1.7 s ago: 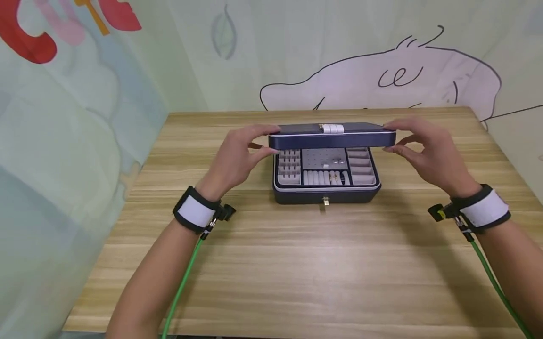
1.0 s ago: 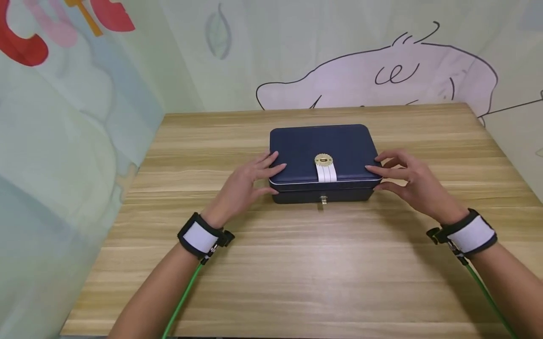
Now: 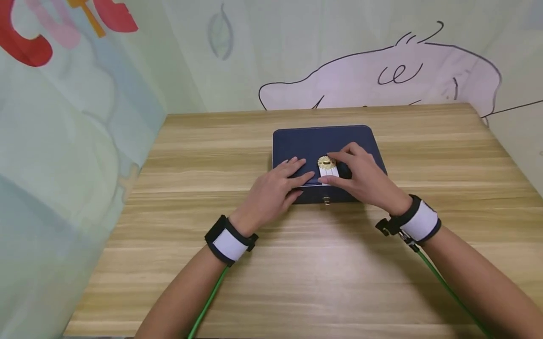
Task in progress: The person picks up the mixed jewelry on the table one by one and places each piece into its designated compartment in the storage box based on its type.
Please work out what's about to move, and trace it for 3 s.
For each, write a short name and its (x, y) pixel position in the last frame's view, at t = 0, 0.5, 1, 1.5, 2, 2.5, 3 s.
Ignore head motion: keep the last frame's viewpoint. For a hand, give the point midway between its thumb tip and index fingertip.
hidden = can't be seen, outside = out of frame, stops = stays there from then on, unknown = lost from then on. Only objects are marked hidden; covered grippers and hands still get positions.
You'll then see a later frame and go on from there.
striped strap with gold clasp: (327, 167) (333, 181) (331, 206) (329, 200) (329, 199) (330, 196) (328, 194)
left hand: (297, 183) (296, 183) (298, 182) (310, 188) stops
right hand: (315, 170) (322, 181) (324, 208) (322, 204) (321, 202) (324, 202) (319, 205)

